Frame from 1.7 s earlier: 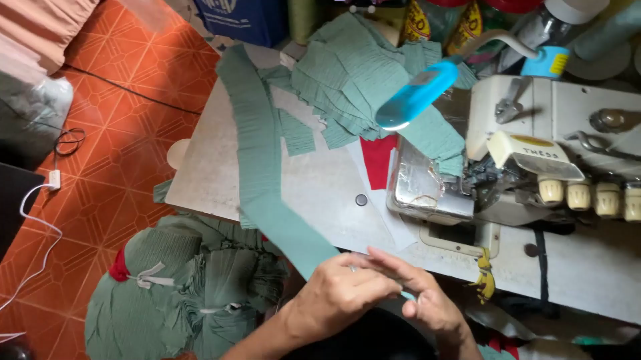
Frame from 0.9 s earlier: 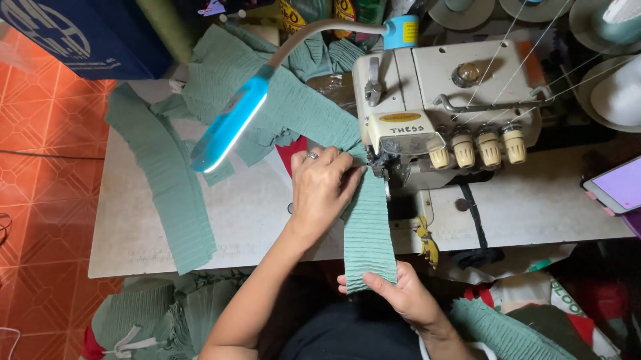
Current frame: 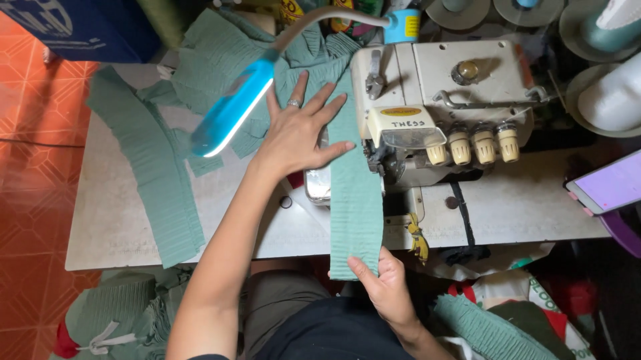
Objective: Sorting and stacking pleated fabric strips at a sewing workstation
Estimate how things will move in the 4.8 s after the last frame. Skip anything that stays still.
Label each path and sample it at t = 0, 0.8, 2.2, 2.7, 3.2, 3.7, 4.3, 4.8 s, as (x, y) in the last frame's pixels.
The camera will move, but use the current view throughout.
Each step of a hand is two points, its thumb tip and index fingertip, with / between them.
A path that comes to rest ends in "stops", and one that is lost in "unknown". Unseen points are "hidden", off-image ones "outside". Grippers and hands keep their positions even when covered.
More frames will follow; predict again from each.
green pleated fabric strip: (356, 190) (345, 150) (288, 104) stops
green pleated fabric strip: (152, 165) (152, 165) (152, 165) (152, 165) (155, 164) (261, 190) (353, 232) (361, 225)
left hand: (351, 146)/(344, 95) (287, 64)/(287, 68) (152, 137)/(141, 108) (186, 260)/(178, 250) (167, 247)/(170, 245) (349, 294)/(333, 302) (359, 173)/(347, 174) (355, 156)/(348, 155)
right hand: (350, 259)/(345, 245) (360, 244)/(374, 211) (343, 238)/(340, 206) (339, 247)/(328, 224) (342, 246)/(332, 228) (319, 310)/(315, 250) (344, 278)/(329, 276) (356, 272)/(343, 265)

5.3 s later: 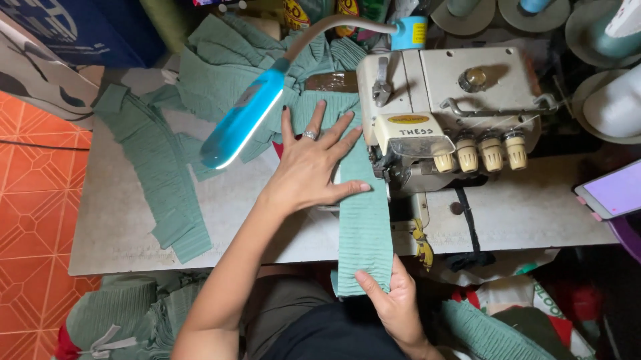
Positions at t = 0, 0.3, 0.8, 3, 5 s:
green pleated fabric strip: (363, 210) (358, 189) (351, 175) (303, 103) (303, 103)
white smartphone with purple screen: (614, 190) (614, 190) (614, 190) (593, 182) (558, 175)
left hand: (368, 188)/(360, 126) (359, 149)/(346, 94) (327, 86)/(302, 101) (142, 145)/(142, 156) (192, 253)/(180, 231)
right hand: (359, 274)/(364, 248) (360, 273)/(388, 236) (363, 265)/(379, 232) (619, 183)/(613, 202) (569, 255)/(584, 240)

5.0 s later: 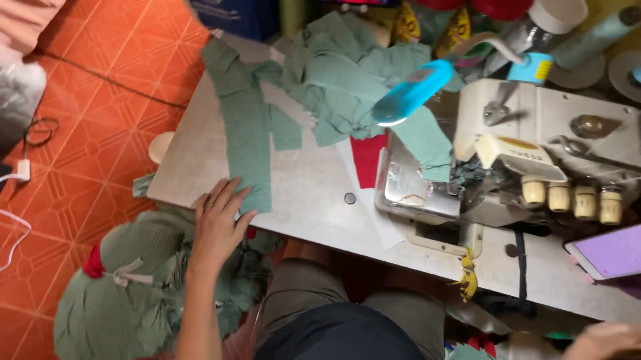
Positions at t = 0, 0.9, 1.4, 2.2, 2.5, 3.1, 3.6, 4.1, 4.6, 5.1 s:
green pleated fabric strip: (245, 130) (245, 130) (247, 121) (425, 209) (424, 240) (430, 240) (421, 215) (421, 190) (420, 165) (410, 117)
left hand: (255, 211)/(250, 189) (247, 185)/(241, 185) (251, 181)/(252, 176) (435, 313)/(447, 273) (445, 253)/(448, 213) (448, 228)/(452, 194) (445, 178)/(443, 146) (437, 119)/(428, 88) (403, 59)/(392, 60) (350, 7)/(350, 20)
right hand: (615, 336)/(636, 326) outside (364, 241)/(344, 227) (429, 227)/(429, 207) (421, 268)/(419, 253) (419, 267)/(439, 239) (413, 271)/(424, 247) (416, 267)/(428, 244) (428, 251)/(437, 231) (434, 231)/(440, 210)

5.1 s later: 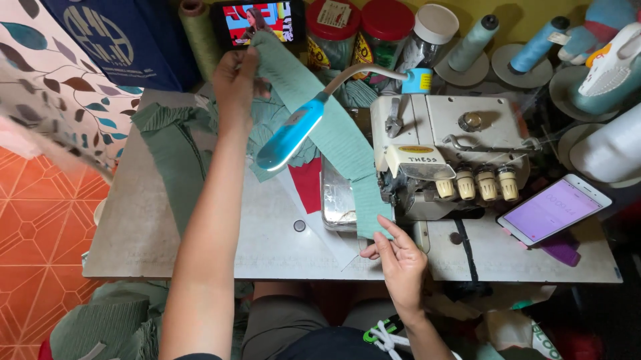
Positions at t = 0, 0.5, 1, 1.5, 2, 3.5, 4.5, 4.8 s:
green pleated fabric strip: (339, 135) (284, 109) (300, 127) (300, 127) (300, 127) (300, 127) hidden hidden
green pleated fabric strip: (175, 170) (175, 170) (175, 170) (175, 170) (182, 173) (375, 244) (367, 194) (364, 186)
left hand: (252, 51)/(256, 62) (202, 66)/(195, 65) (215, 271)/(203, 249) (206, 264)/(204, 264) (204, 215)/(213, 207) (382, 196)/(373, 193) (350, 132)/(344, 104) (376, 210)/(364, 193)
right hand: (377, 237)/(380, 216) (377, 231)/(377, 209) (354, 258)/(345, 243) (344, 266)/(334, 253) (336, 273)/(332, 249) (371, 280)/(363, 264) (369, 264)/(389, 235) (371, 252)/(386, 225)

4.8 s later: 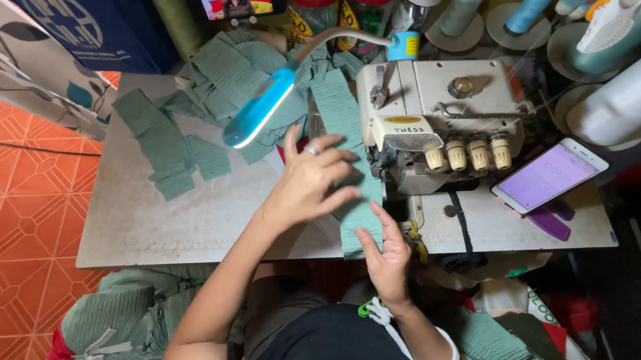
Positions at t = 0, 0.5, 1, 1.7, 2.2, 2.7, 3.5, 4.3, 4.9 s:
green pleated fabric strip: (349, 165) (352, 160) (338, 123) (336, 107) stops
green pleated fabric strip: (155, 138) (155, 138) (155, 138) (153, 139) (182, 171) (325, 247) (373, 222) (367, 206) (355, 178)
left hand: (361, 190)/(349, 173) (358, 184)/(353, 131) (346, 137)/(328, 84) (185, 193)/(171, 176) (237, 220)/(239, 223) (336, 355)/outside (370, 223)/(369, 193) (368, 185)/(363, 140) (345, 118)/(328, 86)
right hand: (360, 232)/(374, 204) (361, 220)/(371, 194) (366, 208)/(370, 183) (340, 239)/(339, 210) (278, 201)/(241, 220) (303, 165)/(278, 153) (364, 250)/(351, 233) (361, 243)/(360, 218) (358, 231)/(372, 200)

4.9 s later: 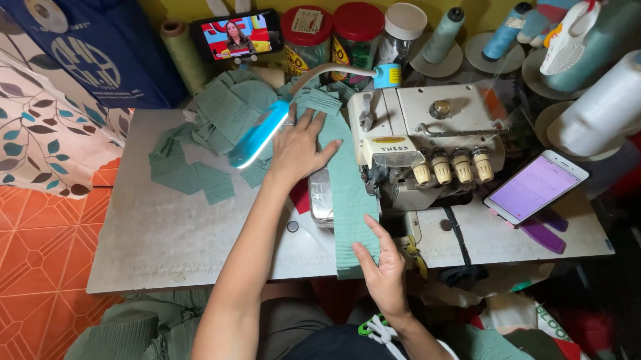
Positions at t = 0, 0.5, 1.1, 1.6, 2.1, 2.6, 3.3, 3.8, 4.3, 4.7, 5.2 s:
green pleated fabric strip: (350, 195) (346, 181) (345, 170) (325, 148) (327, 135) stops
green pleated fabric strip: (178, 172) (178, 172) (178, 172) (178, 172) (202, 203) (263, 287) (359, 232) (370, 244) (368, 238) (362, 229) (357, 204)
left hand: (339, 141)/(322, 113) (361, 225)/(361, 208) (361, 200)/(349, 153) (329, 152)/(305, 115) (274, 273)/(242, 244) outside (366, 254)/(360, 215) (372, 239)/(368, 207) (361, 222)/(360, 197) (362, 203)/(353, 168) (351, 156)/(336, 127)
right hand: (356, 246)/(367, 216) (361, 239)/(370, 212) (360, 230)/(366, 204) (360, 227)/(366, 199) (325, 256)/(321, 234) (259, 268)/(236, 276) (355, 257)/(349, 253) (363, 271)/(352, 256) (361, 269)/(355, 257) (360, 266)/(357, 246) (357, 264)/(359, 240)

